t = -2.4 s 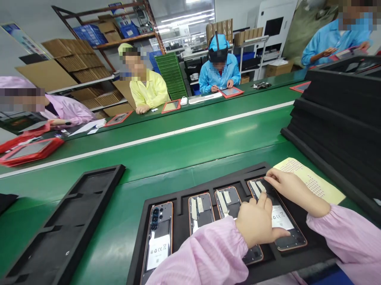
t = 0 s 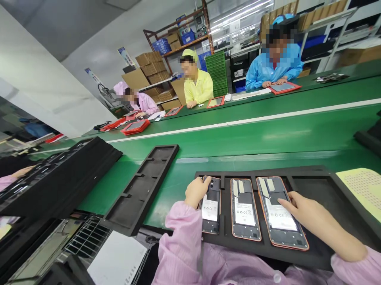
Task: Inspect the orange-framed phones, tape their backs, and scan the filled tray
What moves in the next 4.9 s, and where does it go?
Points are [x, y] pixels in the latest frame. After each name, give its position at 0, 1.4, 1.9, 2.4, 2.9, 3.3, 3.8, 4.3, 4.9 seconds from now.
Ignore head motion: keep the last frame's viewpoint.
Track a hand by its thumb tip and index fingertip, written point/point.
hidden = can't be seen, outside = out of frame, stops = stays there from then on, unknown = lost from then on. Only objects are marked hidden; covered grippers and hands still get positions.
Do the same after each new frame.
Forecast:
orange-framed phone: [280, 212] [303, 219] [295, 204] [297, 219] [288, 211] [274, 210] [279, 208] [312, 180] [300, 210]
orange-framed phone: [283, 223] hidden [292, 212] [298, 232] [292, 213] [277, 212] [283, 213] [312, 190] [301, 222]
orange-framed phone: [244, 209] hidden [291, 221] [300, 245] [297, 214] [281, 213] [288, 215] [314, 198] [301, 232]
orange-framed phone: [210, 206] hidden [296, 231] [307, 259] [303, 215] [286, 213] [293, 216] [319, 204] [305, 239]
left hand: [208, 181]/[206, 187] [283, 189]/[280, 172] [311, 260]/[276, 193] outside/[274, 198] [272, 171]/[279, 177] [276, 164]/[279, 169] [278, 170]/[284, 174] [291, 195]/[293, 175] [307, 243]/[291, 205]
right hand: [280, 197]/[286, 203] [302, 198]/[302, 171] [284, 229]/[282, 198] [289, 236]/[293, 203] [290, 222]/[283, 189] [281, 215]/[275, 191] [296, 228]/[270, 221] [309, 202]/[312, 184] [310, 237]/[308, 211]

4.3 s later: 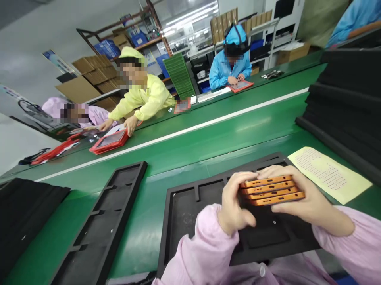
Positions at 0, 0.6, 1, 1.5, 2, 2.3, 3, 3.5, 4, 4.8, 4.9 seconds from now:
orange-framed phone: [266, 180] [263, 212] [266, 221] [268, 226] [269, 227] [266, 227] [261, 226] [263, 229] [261, 221] hidden hidden
orange-framed phone: [270, 188] [266, 222] [274, 237] [276, 242] [276, 244] [272, 241] [269, 243] [270, 244] [263, 234] hidden hidden
orange-framed phone: [273, 194] [269, 230] [277, 246] [280, 252] [280, 253] [275, 251] [274, 254] [275, 254] [267, 242] hidden hidden
orange-framed phone: [277, 199] [272, 238] [281, 255] [283, 262] [283, 263] [278, 261] [279, 265] [279, 265] [270, 251] hidden hidden
left hand: [248, 207]/[252, 177] [273, 247]/[256, 208] [265, 236]/[260, 217] [261, 235]/[261, 221] [262, 235]/[261, 220] [264, 242]/[257, 219] [267, 251]/[254, 225] [271, 261]/[250, 223] [272, 251]/[254, 216] unknown
right hand: [266, 206]/[267, 185] [271, 249]/[268, 214] [283, 274]/[277, 229] [284, 279]/[278, 234] [284, 281]/[279, 233] [277, 275]/[274, 232] [273, 278]/[272, 238] [274, 280]/[271, 239] outside/[274, 221] [303, 150]/[304, 147] [302, 149]/[303, 148]

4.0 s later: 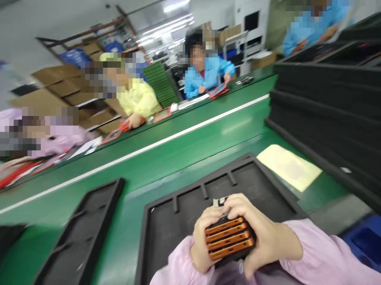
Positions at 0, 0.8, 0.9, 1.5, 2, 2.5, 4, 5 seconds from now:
orange-framed phone: [225, 223] hidden hidden hidden [227, 207] [226, 205] [227, 216] [226, 217]
orange-framed phone: [227, 235] hidden hidden hidden [230, 223] [229, 221] [232, 234] [233, 233]
orange-framed phone: [229, 243] hidden hidden hidden [233, 230] [232, 229] [233, 243] [236, 240]
orange-framed phone: [232, 251] hidden hidden hidden [235, 238] [234, 236] [235, 252] [238, 249]
right hand: [253, 281]/[234, 221] [274, 147]/[275, 144] [272, 147]/[274, 145] [271, 147]/[272, 148] [272, 147]/[276, 149] [272, 147]/[275, 148] [244, 248]/[247, 257] [242, 240]/[247, 241]

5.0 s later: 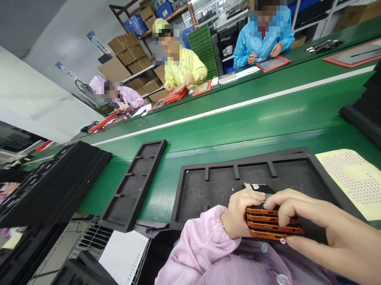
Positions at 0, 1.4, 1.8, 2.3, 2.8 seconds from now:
right hand: [281, 231]/[290, 235] [286, 235]/[292, 246] [288, 234]/[299, 242] [288, 232]/[298, 250] [290, 238]/[296, 249]

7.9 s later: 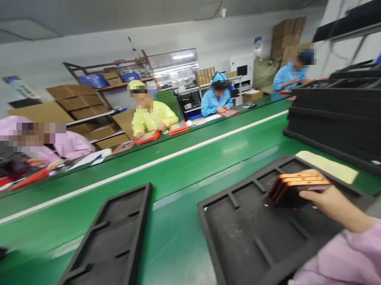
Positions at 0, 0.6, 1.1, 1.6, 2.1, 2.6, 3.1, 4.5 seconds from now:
orange-framed phone: [298, 177] [315, 193] [317, 194] [316, 187] [293, 195] [293, 189] [291, 186] [288, 187]
orange-framed phone: [299, 181] [328, 203] [335, 206] [323, 197] [297, 193] [298, 187] [295, 184] [290, 183]
orange-framed phone: [299, 190] [336, 209] [344, 211] [328, 204] [301, 190] [301, 185] [299, 182] [292, 179]
right hand: [300, 190]/[295, 179] [338, 198]/[328, 190] [336, 201]/[327, 190] [369, 182]/[326, 180] [278, 167]/[269, 167] [278, 168]/[268, 169] [278, 171]/[269, 168] unknown

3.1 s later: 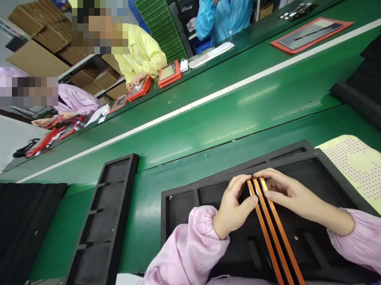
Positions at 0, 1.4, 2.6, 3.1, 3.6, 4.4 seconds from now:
orange-framed phone: [272, 230] [267, 222] hidden hidden hidden [264, 257]
orange-framed phone: [281, 230] [273, 221] outside outside outside [330, 234]
left hand: [260, 198]/[254, 177] [273, 225]/[259, 179] outside outside [260, 269]/[262, 237] [259, 253]/[250, 220]

